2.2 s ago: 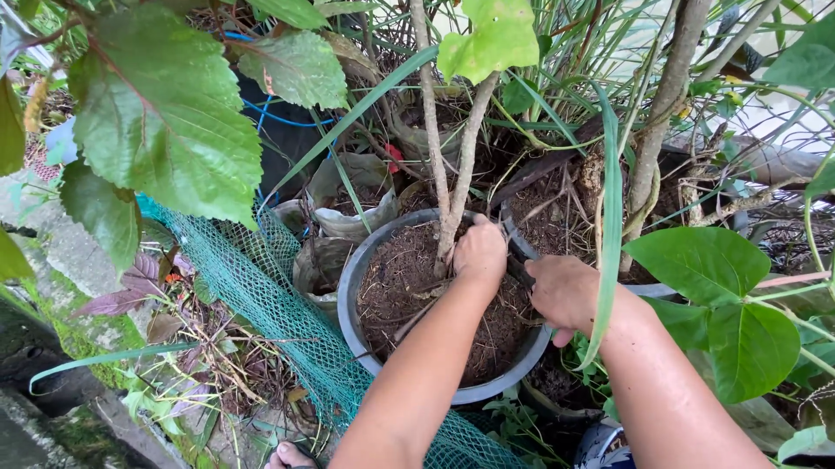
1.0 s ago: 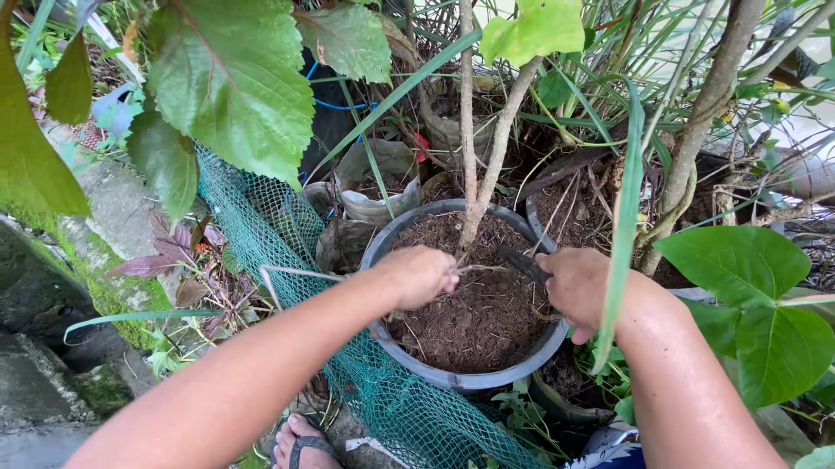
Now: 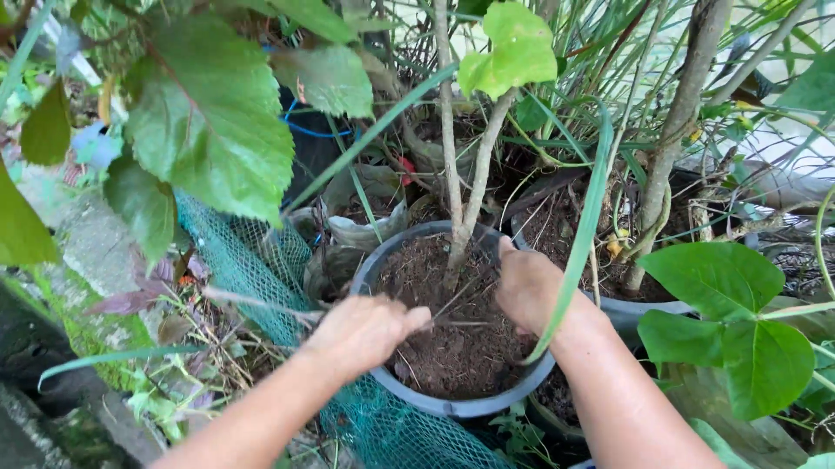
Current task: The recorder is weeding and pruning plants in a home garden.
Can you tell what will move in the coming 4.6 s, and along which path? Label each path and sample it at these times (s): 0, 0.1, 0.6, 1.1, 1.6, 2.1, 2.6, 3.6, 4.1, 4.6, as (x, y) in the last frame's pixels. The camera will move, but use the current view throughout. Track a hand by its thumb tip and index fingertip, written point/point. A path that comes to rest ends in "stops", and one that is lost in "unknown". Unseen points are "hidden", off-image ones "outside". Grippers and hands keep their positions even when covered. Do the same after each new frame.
knife with dark handle: (493, 253) (501, 238) (514, 265) (435, 294) (350, 299) (371, 299) (385, 301) (495, 315) (533, 291) (530, 289)
long dry twigs: (320, 317) (327, 329) (364, 301) (240, 272) (178, 306) hidden hidden hidden hidden hidden
left hand: (396, 323)/(409, 321) (390, 339)/(402, 333) (327, 353)/(327, 341) (216, 300)/(229, 299) (51, 279)/(48, 284) (244, 278)/(212, 257) (245, 301)/(240, 290) (459, 272)/(467, 260) (533, 189)/(512, 174) (533, 174)/(527, 175)
right hand: (505, 274)/(509, 262) (514, 250)/(517, 261) (531, 274)/(536, 278) (476, 319)/(455, 281) (375, 324)/(362, 288) (398, 326)/(385, 291) (404, 325)/(396, 293) (514, 333)/(515, 310) (544, 310)/(549, 285) (540, 313)/(540, 289)

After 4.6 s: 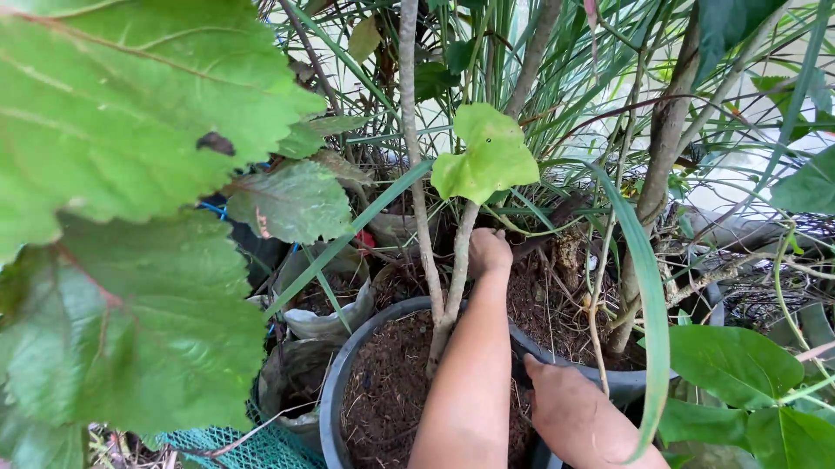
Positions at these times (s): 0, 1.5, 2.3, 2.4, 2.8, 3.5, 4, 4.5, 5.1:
knife with dark handle: (519, 365) (524, 388) (491, 422) (461, 407) outside outside outside (468, 448) (548, 358)
thin green vine stem: hidden (513, 295) (336, 331) (294, 351) (119, 427) (72, 457) outside outside hidden
left hand: (500, 232)/(494, 233) (494, 318)/(498, 326) (301, 390)/(310, 398) (282, 393)/(292, 399) (136, 431)/(155, 423) (139, 445)/(97, 450) (210, 402)/(205, 381) (404, 392)/(412, 384) (491, 346)/(481, 291)
right hand: (535, 393)/(529, 363) (526, 416)/(529, 399) (526, 440)/(510, 406) (498, 436)/(484, 397) outside/(289, 458) outside/(285, 464) outside/(337, 446) outside/(481, 433) (582, 410)/(563, 353)

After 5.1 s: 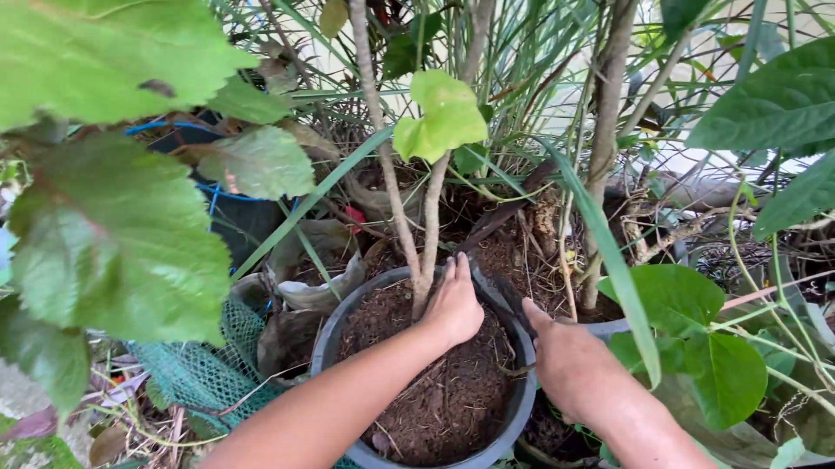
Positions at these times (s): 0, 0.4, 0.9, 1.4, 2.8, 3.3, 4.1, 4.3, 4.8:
knife with dark handle: (515, 305) (527, 297) (525, 287) (522, 291) (532, 281) (532, 284) (533, 288) stops
left hand: (468, 303)/(458, 254) (482, 275)/(467, 237) (487, 273)/(485, 268) (487, 273)/(487, 272) (491, 194)/(500, 176) (484, 186)/(480, 194) (448, 205)/(440, 217) (455, 199)/(461, 221) (490, 189)/(464, 174)
right hand: (544, 347)/(529, 301) (566, 350)/(543, 298) (552, 326)/(540, 293) (547, 329)/(544, 293) (553, 329)/(546, 291) (553, 331)/(548, 291) (563, 330)/(550, 295) stops

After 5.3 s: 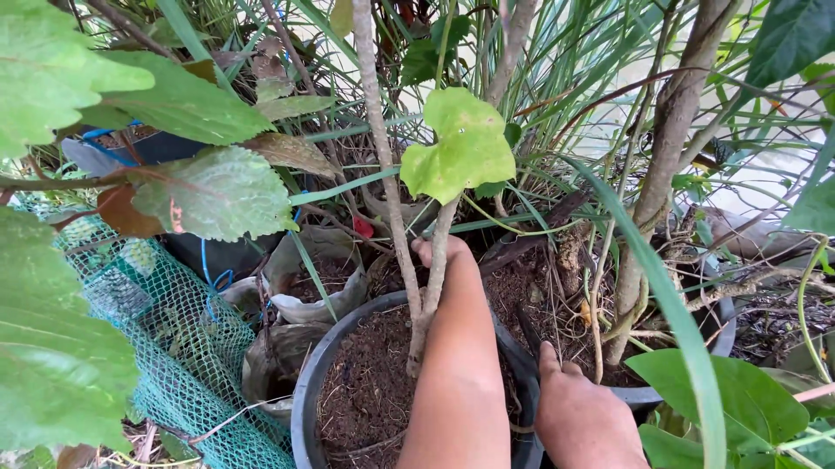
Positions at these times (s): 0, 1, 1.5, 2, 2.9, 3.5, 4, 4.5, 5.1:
knife with dark handle: (531, 337) (524, 337) (525, 339) (527, 332) (525, 319) (522, 325) (508, 329) (483, 343) (466, 397)
long green grass blade: hidden hidden hidden hidden hidden (453, 233) (462, 290) (442, 320) (368, 329)
left hand: (478, 224)/(462, 216) (471, 215)/(456, 205) (471, 202)/(458, 207) (463, 207)/(453, 216) (446, 221)/(449, 226) (451, 242)/(450, 247) (440, 317)/(446, 319) (402, 366)/(407, 353) (308, 370)/(319, 348)
right hand: (564, 395)/(555, 346) (552, 402)/(545, 343) (544, 414)/(547, 343) (555, 397)/(549, 336) (547, 372)/(542, 330) (542, 378)/(538, 333) (539, 387)/(520, 329) (516, 408)/(500, 340) (496, 438)/(489, 395)

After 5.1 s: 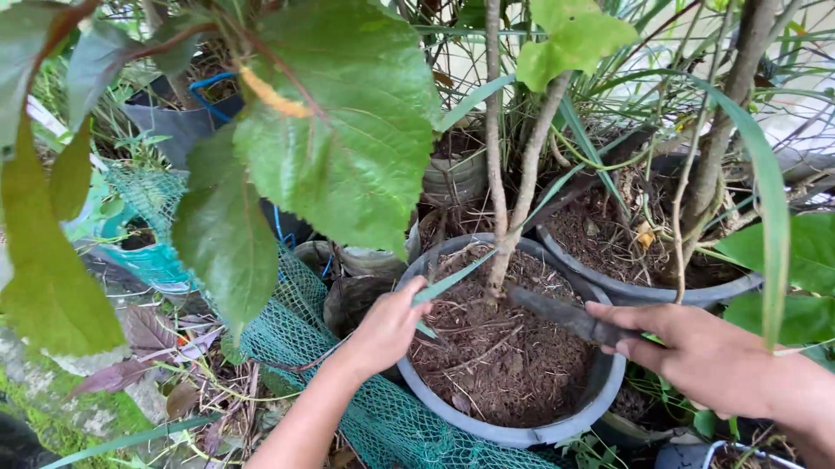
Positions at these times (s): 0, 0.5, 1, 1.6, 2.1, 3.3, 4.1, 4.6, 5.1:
knife with dark handle: (574, 318) (535, 331) (536, 275) (542, 258) (453, 309) (344, 408) (368, 383) (447, 363) (612, 342)
long green grass blade: (472, 267) (441, 223) (438, 219) (409, 267) (384, 311) hidden hidden (191, 430) (191, 430)
left hand: (422, 307)/(426, 288) (303, 260)/(305, 264) (279, 251)/(288, 240) (321, 255)/(338, 269) (306, 258)/(316, 255) (265, 320)/(251, 317) (210, 308)/(211, 307) (369, 285)/(367, 288) (517, 308)/(522, 304)
right hand: (613, 346)/(593, 316) (595, 361)/(561, 318) (547, 274)/(509, 278) (567, 261)/(514, 259) (487, 313)/(451, 320) (379, 409)/(364, 419) (400, 389)/(404, 404) (478, 383)/(468, 380) (656, 373)/(647, 352)

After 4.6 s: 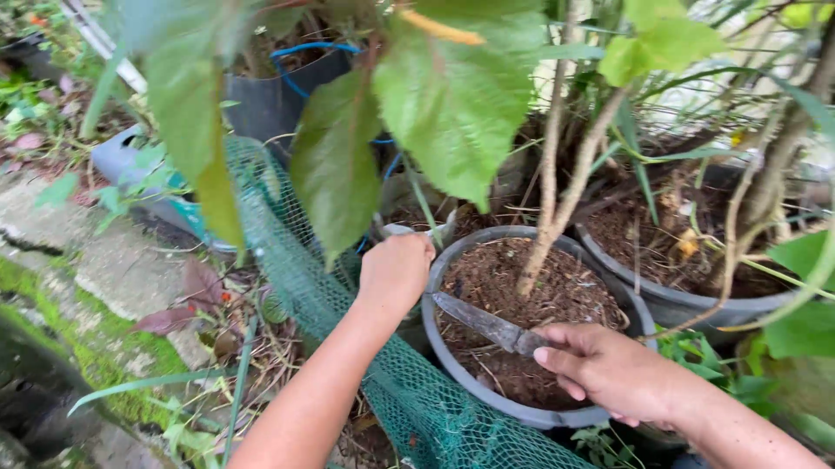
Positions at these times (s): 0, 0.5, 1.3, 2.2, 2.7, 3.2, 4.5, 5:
knife with dark handle: (502, 332) (676, 331) (787, 367) outside outside outside outside outside
left hand: (428, 252)/(426, 256) (573, 291)/(578, 288) (630, 243)/(643, 243) (723, 227)/(726, 223) (751, 203)/(756, 199) (720, 210)/(712, 198) (739, 217)/(747, 206) (800, 195)/(762, 193)
right hand: (535, 353)/(521, 351) (724, 363)/(712, 346) outside outside outside outside outside outside

